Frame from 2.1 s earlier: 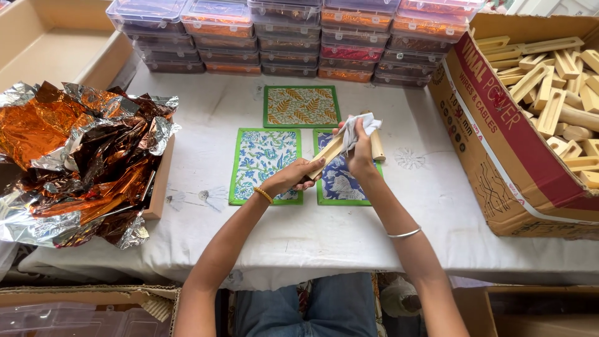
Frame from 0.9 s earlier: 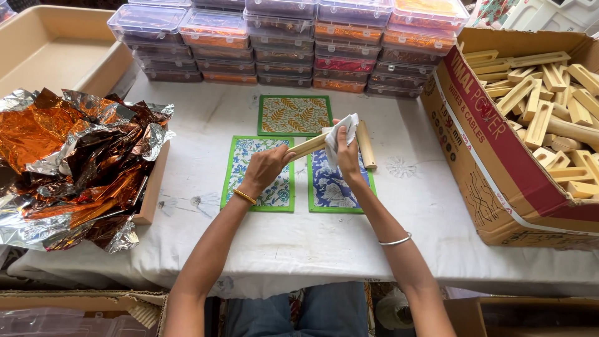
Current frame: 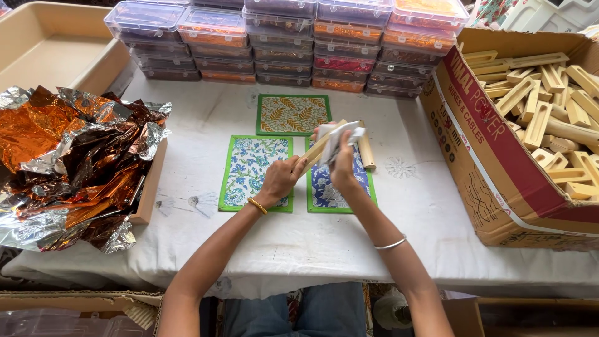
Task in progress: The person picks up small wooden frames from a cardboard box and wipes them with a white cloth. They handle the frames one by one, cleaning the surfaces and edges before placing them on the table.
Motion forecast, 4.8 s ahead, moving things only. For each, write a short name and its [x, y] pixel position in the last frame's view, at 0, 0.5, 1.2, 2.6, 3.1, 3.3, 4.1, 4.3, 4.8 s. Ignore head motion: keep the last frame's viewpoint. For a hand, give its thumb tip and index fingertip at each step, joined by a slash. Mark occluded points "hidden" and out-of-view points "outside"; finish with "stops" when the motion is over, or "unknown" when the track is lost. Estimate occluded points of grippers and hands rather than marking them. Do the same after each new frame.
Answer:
slotted wooden frame: [321, 147] [332, 145] [329, 143] [326, 135] [331, 142] [325, 120] [321, 129] [326, 141] [326, 140]
white cloth: [339, 140] [352, 135] [345, 139] [322, 147] [349, 136] [323, 135] [326, 144] [343, 134] [340, 133]
left hand: [306, 161]/[300, 169] [315, 171]/[310, 173] [305, 166]/[307, 169] [304, 166]/[302, 168] [313, 165]/[306, 162] [309, 152]/[304, 150] [314, 161]/[304, 152] [318, 167]/[309, 164] [321, 162]/[309, 161]
right hand: [348, 130]/[330, 124] [345, 129]/[334, 126] [341, 133]/[328, 132] [315, 145]/[306, 147] [346, 128]/[336, 127] [316, 134]/[311, 134] [320, 144]/[310, 149] [341, 129]/[326, 132] [339, 130]/[326, 134]

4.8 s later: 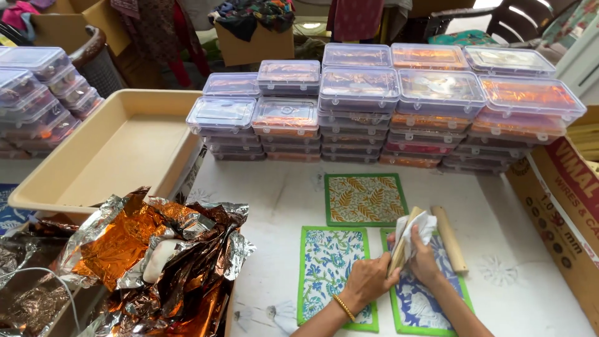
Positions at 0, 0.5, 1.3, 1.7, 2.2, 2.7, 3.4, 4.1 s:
slotted wooden frame: [403, 243] [394, 235] [395, 231] [398, 238] [398, 244] [398, 244] [394, 237] [393, 248]
white cloth: [416, 228] [400, 232] [396, 233] [407, 230] [411, 229] [407, 229] [413, 227] [418, 236]
left hand: [400, 271]/[385, 267] [387, 260]/[379, 260] [395, 273]/[381, 255] [391, 268]/[383, 262] [389, 266]/[379, 269] [392, 265]/[380, 263] [379, 253]/[376, 256] [376, 257]/[374, 264]
right hand: [416, 226]/[399, 227] [395, 234]/[388, 232] [396, 233]/[383, 231] [409, 227]/[390, 226] [415, 224]/[393, 224] [414, 221]/[396, 219] [420, 222]/[402, 213] [429, 231]/[407, 220]

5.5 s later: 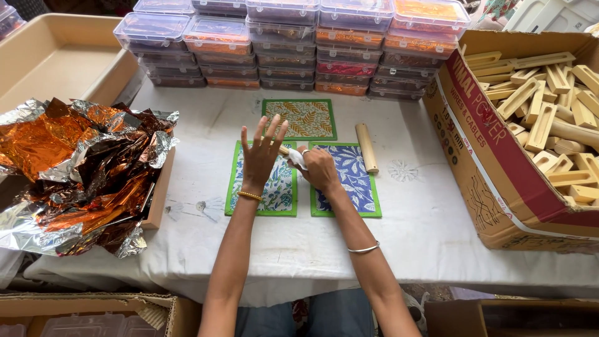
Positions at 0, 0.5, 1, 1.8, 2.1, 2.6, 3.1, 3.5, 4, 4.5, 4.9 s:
slotted wooden frame: [298, 156] [279, 154] [286, 155] [287, 157] [287, 155] [306, 154] [302, 151] [301, 150] [301, 148] [313, 149] [302, 155]
white cloth: [298, 158] [285, 157] [291, 157] [291, 158] [303, 150] [332, 136] [328, 134] [324, 136] [324, 133] [345, 132] [311, 143]
left hand: [268, 137]/[280, 126] [268, 145]/[266, 146] [275, 146]/[274, 148] [282, 147]/[276, 151] [274, 149]/[269, 148] [304, 166]/[288, 148] [300, 158]/[285, 143] [302, 162]/[287, 152] [301, 160]/[287, 147] [304, 159]/[294, 143] [306, 162]/[305, 166]
right hand: [289, 162]/[300, 154] [295, 163]/[289, 147] [293, 158]/[297, 148] [296, 155]/[296, 151] [296, 157]/[307, 150] [330, 132]/[330, 140] [328, 134]/[325, 139] [322, 140]/[322, 130] [326, 135]/[324, 128] [351, 133]/[340, 138] [321, 150]/[314, 137]

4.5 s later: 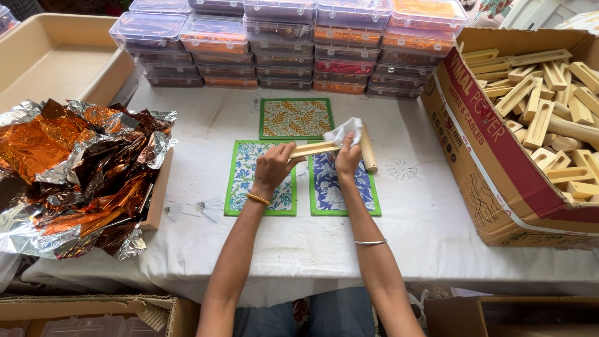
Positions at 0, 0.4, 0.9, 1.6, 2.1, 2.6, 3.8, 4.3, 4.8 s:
slotted wooden frame: [313, 149] [302, 155] stops
white cloth: [344, 132] [310, 143] [311, 145] [315, 142] [279, 152] [281, 148] [309, 141] [300, 142] [276, 148]
left hand: [304, 160]/[294, 144] [306, 163]/[305, 166] [285, 152]/[288, 151] [276, 143]/[287, 154] [259, 136]/[283, 151] [270, 140]/[284, 151] [267, 137]/[286, 151] [264, 137]/[286, 151] [273, 141]/[284, 152]
right hand: [350, 133]/[340, 138] [321, 150]/[314, 138] [325, 156]/[311, 136] [317, 151]/[316, 134] [285, 157]/[279, 144] [288, 163]/[280, 145] [318, 151]/[315, 139] [311, 149]/[307, 140] [284, 159]/[278, 143]

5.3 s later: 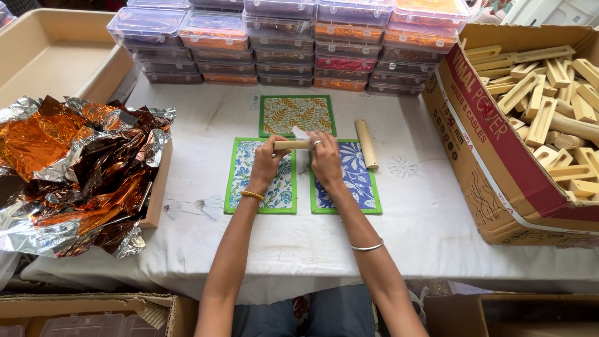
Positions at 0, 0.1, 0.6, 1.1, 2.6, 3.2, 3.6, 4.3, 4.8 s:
slotted wooden frame: [299, 145] [296, 147] [300, 146] [297, 147] [305, 145] stops
white cloth: [302, 137] [287, 141] [307, 137] [299, 140] [293, 146] [284, 149] [306, 139] [282, 148] [279, 149]
left hand: [290, 148]/[286, 140] [287, 150]/[283, 143] [288, 146]/[285, 145] [292, 154]/[281, 136] [289, 157]/[288, 143] [290, 161]/[288, 146] [295, 159]/[292, 147] [291, 163]/[285, 138] [287, 156]/[274, 124]
right hand: [313, 143]/[309, 132] [299, 148]/[293, 136] [319, 144]/[315, 135] [311, 150]/[306, 136] [301, 153]/[292, 147] [288, 162]/[284, 154] [311, 144]/[314, 129] [292, 156]/[285, 142] [285, 157]/[281, 144]

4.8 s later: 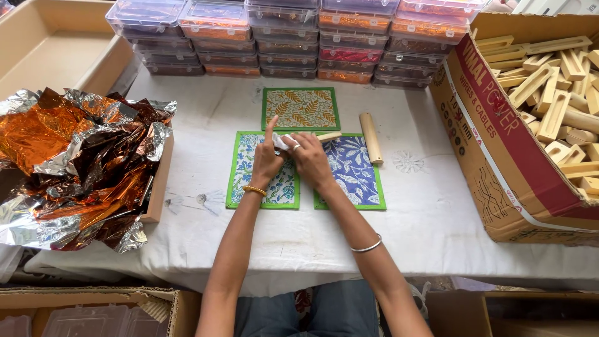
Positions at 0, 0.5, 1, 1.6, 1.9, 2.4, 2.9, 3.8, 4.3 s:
slotted wooden frame: [311, 140] [291, 133] [285, 125] [315, 148] [313, 153] [310, 153] [314, 146] [314, 147] [316, 151]
white cloth: [282, 142] [309, 128] [304, 127] [323, 123] [320, 124] [319, 128] [328, 126] [330, 120] [337, 117]
left hand: [290, 149]/[277, 116] [281, 133]/[279, 128] [281, 132]/[283, 132] [310, 150]/[304, 150] [313, 151]/[309, 164] [310, 151]/[300, 154] [317, 160]/[305, 140] [309, 149]/[317, 155] [308, 153]/[314, 158]
right hand: [288, 151]/[283, 137] [314, 139]/[313, 127] [309, 136]/[311, 117] [328, 125]/[317, 128] [322, 133]/[319, 126] [321, 132]/[321, 135] [330, 122]/[327, 129] [331, 125]/[334, 117] [336, 123]/[341, 114]

